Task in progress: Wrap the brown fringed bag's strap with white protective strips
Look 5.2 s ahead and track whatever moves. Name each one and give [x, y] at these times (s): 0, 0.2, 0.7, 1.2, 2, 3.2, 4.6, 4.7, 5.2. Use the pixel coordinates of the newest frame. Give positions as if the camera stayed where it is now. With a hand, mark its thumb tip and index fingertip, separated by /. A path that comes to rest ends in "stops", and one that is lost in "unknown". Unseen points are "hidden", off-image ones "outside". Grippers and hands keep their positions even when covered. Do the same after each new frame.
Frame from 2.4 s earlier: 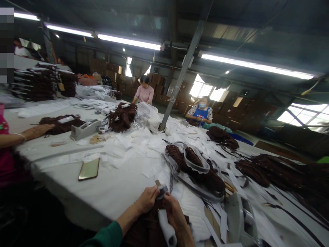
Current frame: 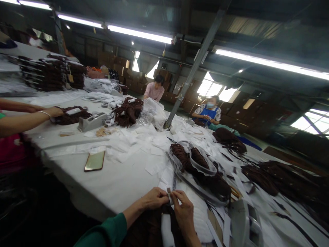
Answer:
brown fringed bag with wrapped strap: [158, 228] [158, 228] [159, 228] [161, 230] [162, 229] [160, 228] [171, 240] [172, 241] [168, 240]
left hand: [171, 198]/[163, 203] [171, 195]/[162, 201] [171, 195]/[165, 202] [174, 190]/[172, 199] [172, 192]/[172, 192] [170, 190]/[170, 190] [169, 199]/[166, 196] stops
right hand: [172, 192]/[170, 194] [172, 191]/[171, 189] [172, 202]/[170, 194] [171, 200]/[171, 196] [170, 194]/[168, 190] [170, 194]/[167, 186] outside outside outside

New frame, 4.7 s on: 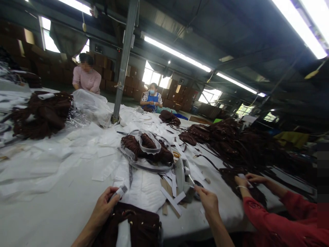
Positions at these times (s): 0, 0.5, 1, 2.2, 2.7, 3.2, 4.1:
brown fringed bag with wrapped strap: [131, 226] [128, 229] [126, 230] [127, 227] [127, 226] [125, 224] [124, 245]
small piece of clear tape: [191, 181] [189, 195] [121, 194] [119, 192] [119, 190] hidden hidden
left hand: [121, 193]/[121, 190] [121, 193]/[120, 191] [121, 194]/[121, 189] [119, 196]/[115, 182] [118, 192]/[116, 183] [111, 187]/[113, 186] [118, 215]/[124, 207]
right hand: [196, 186]/[194, 187] [192, 201]/[192, 209] [122, 191]/[122, 199] [121, 191]/[125, 201] [118, 190]/[124, 184] [116, 193]/[120, 185] [165, 199]/[165, 198]

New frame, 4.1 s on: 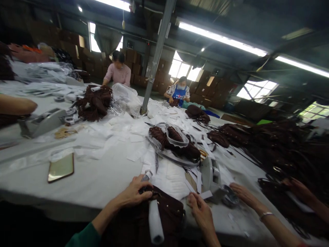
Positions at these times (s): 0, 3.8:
brown fringed bag with wrapped strap: [152, 218] [100, 105]

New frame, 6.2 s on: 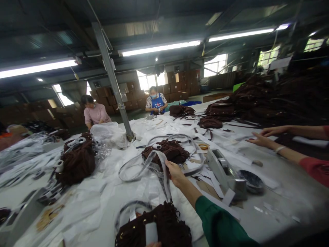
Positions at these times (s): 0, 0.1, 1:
right hand: [164, 159]/[163, 164] [164, 164]/[164, 170] [167, 196]/[175, 211]

